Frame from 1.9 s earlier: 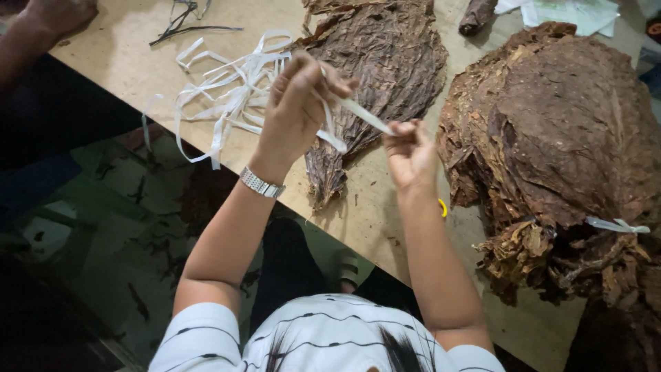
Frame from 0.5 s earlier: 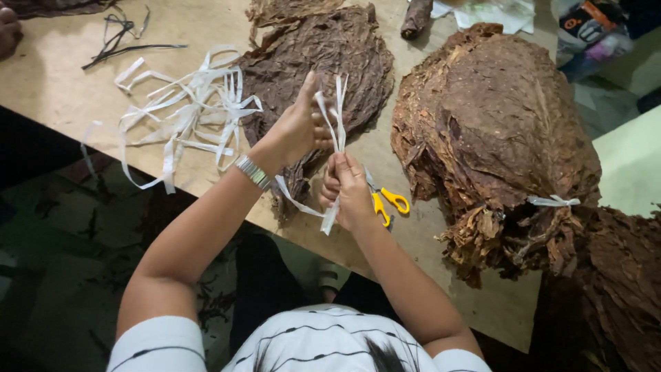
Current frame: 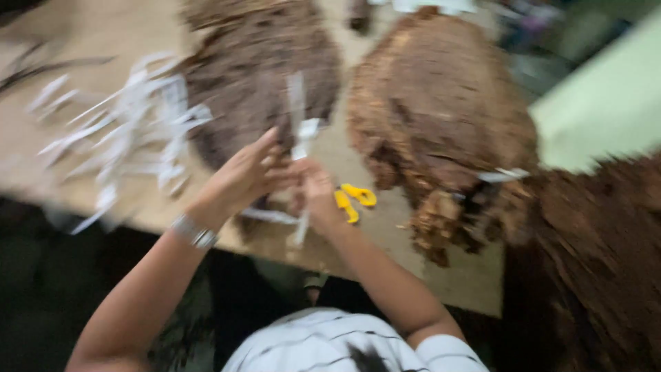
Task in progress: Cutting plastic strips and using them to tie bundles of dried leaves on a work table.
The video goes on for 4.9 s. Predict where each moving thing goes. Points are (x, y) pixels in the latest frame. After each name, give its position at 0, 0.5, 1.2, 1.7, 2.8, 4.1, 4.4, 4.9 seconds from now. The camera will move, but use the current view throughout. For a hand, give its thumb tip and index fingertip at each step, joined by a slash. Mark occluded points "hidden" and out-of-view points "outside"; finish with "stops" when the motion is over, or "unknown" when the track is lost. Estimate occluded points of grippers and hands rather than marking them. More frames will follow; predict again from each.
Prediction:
yellow-handled scissors: (349, 198) (349, 198) (349, 198) (345, 196) (336, 216) (341, 210) (358, 192) (383, 195)
folded bunch of white plastic strips: (303, 155) (296, 172) (282, 189) (280, 201) (286, 209) (312, 211) (323, 229) (251, 170)
left hand: (276, 131)/(281, 149) (311, 126)/(317, 139) (293, 141)/(312, 161) (291, 168)/(306, 180) (284, 179)/(311, 188) (311, 212)/(319, 191) (320, 220)/(332, 200) (184, 158)/(189, 180)
right hand: (299, 172)/(296, 175) (296, 191)/(290, 193) (348, 207)/(362, 181) (354, 214)/(366, 205) (382, 235)/(336, 258) (360, 236)/(330, 244) (361, 215)/(343, 231) (342, 225)/(318, 232)

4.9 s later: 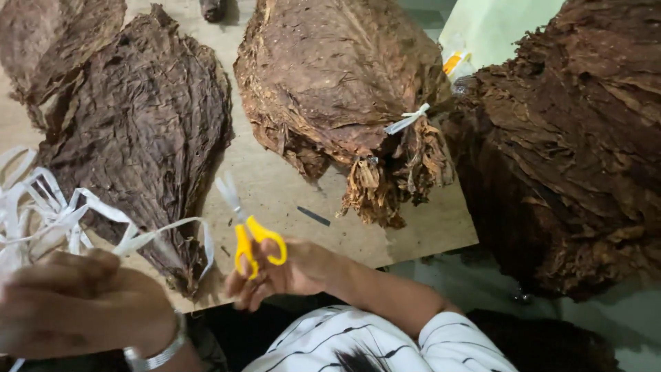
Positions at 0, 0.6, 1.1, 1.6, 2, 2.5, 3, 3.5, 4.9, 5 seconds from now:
yellow-handled scissors: (247, 227) (247, 171) (245, 189) (242, 195) (256, 196) (262, 225) (269, 230) (271, 229) (262, 227) (258, 226)
folded bunch of white plastic strips: (139, 240) (230, 255) (240, 258) (226, 231) (172, 204) (200, 221) (214, 228) (219, 233) (243, 250) (244, 249)
left hand: (40, 274)/(67, 290) (231, 342)/(262, 288) (222, 245)/(230, 222) (206, 208)/(222, 199) (171, 205)/(188, 206) (202, 221)/(220, 234) (221, 225)/(230, 245) (229, 220)/(237, 237) (233, 220)/(239, 245) (230, 218)/(237, 244)
right hand: (260, 249)/(242, 267) (251, 190)/(242, 207) (262, 208)/(255, 228) (250, 220)/(244, 235) (257, 237)/(257, 230) (271, 259)/(273, 245) (283, 264)/(279, 250) (282, 256)/(286, 248) (290, 238)/(282, 255) (289, 236)/(279, 255)

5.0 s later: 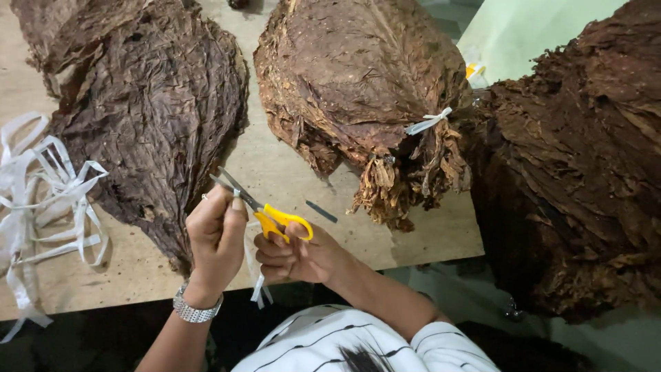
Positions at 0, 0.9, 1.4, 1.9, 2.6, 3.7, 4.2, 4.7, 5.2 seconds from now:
yellow-handled scissors: (263, 212) (445, 225) (514, 182) (474, 150) (460, 143) (463, 142) stops
folded bunch of white plastic strips: (248, 232) (335, 174) (404, 135) (411, 129) (414, 139) (353, 120) (353, 121) (351, 124) (353, 127)
left hand: (237, 201)/(241, 227) (363, 175)/(358, 149) (391, 121)/(390, 138) (399, 109)/(410, 125) (411, 121)/(411, 125) (425, 126)/(425, 125) (425, 123)/(430, 119) (423, 124)/(426, 127) (428, 123)/(434, 119)
right hand: (293, 225)/(281, 243) (476, 258)/(441, 260) (537, 212)/(513, 221) (476, 186)/(525, 144) (472, 173)/(511, 150) (479, 173)/(506, 151) (482, 173)/(509, 152) (483, 172)/(519, 150) (483, 172)/(521, 149)

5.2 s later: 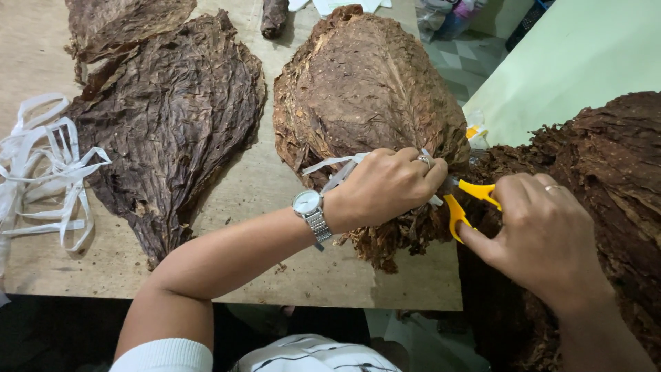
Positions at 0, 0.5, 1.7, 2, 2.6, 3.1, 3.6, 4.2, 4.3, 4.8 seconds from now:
yellow-handled scissors: (455, 190) (455, 189) (450, 189) (449, 189) (451, 190) (452, 195) (478, 213) (459, 198) (454, 196) (446, 196)
folded bunch of white plastic strips: (354, 160) (356, 161) (406, 185) (409, 181) (418, 183) (416, 179) (410, 165) (410, 170) (407, 178) (405, 188)
left hand: (424, 169)/(430, 166) (420, 168)/(427, 170) (416, 160)/(407, 175) (415, 163)/(413, 167) (413, 157)/(413, 168) (415, 158)/(420, 158) (401, 155)/(417, 159) (403, 165)/(418, 156) (406, 163)/(417, 158) (413, 168)/(419, 160)
right hand: (469, 224)/(507, 209) (465, 224)/(506, 206) (451, 217)/(496, 196) (456, 219)/(493, 193) (458, 223)/(497, 197) (463, 226)/(500, 211) (483, 248)/(507, 241) (503, 196)/(475, 249) (495, 192)/(471, 244) (482, 198)/(462, 244)

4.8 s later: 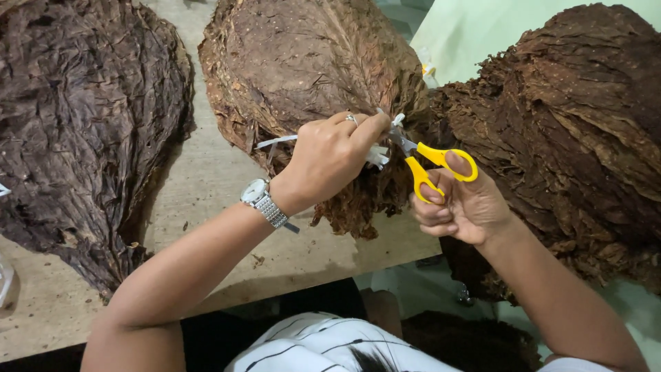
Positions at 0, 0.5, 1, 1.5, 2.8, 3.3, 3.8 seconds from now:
yellow-handled scissors: (415, 154) (413, 155) (410, 158) (404, 159) (400, 171) stops
folded bunch of white plastic strips: (374, 155) (372, 155) (372, 157) (370, 163) (345, 156) (346, 160) (352, 161)
left hand: (378, 133)/(383, 123) (374, 132)/(379, 121) (372, 133)/(379, 122) (368, 137)/(378, 128) (378, 152)/(371, 152) (376, 138)/(372, 151) (382, 140)/(377, 150)
right hand: (452, 150)/(438, 200) (448, 154)/(435, 201) (447, 163)/(432, 205) (436, 166)/(424, 207) (408, 185)/(407, 215) (396, 197)/(403, 209) (401, 191)/(410, 208)

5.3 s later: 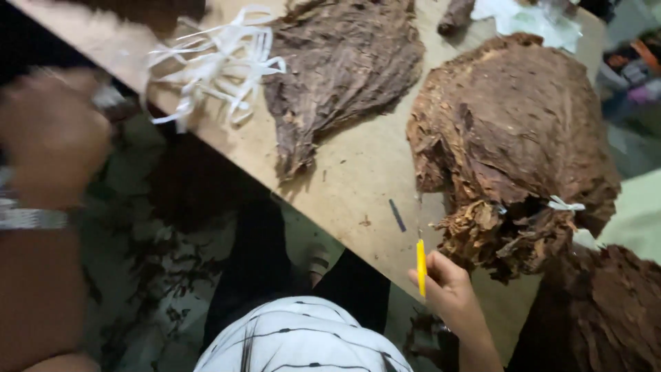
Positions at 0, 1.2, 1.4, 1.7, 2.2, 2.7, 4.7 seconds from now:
yellow-handled scissors: (420, 251) (384, 191) (384, 193) (376, 193) (386, 182) stops
folded bunch of white plastic strips: (106, 97) (318, 164) (274, 118) (254, 61) (291, 107) (380, 156) (381, 187)
left hand: (91, 115)/(107, 94) (329, 175)/(309, 162) (301, 126)/(289, 108) (254, 47)/(269, 24) (282, 56)/(304, 45) (195, 87)/(198, 67) unknown
right hand: (412, 271)/(426, 286) (374, 206)/(389, 202) (374, 208)/(383, 205) (358, 194)/(362, 177) (300, 159)/(300, 138) (382, 154)/(371, 173) (388, 186)/(379, 201)

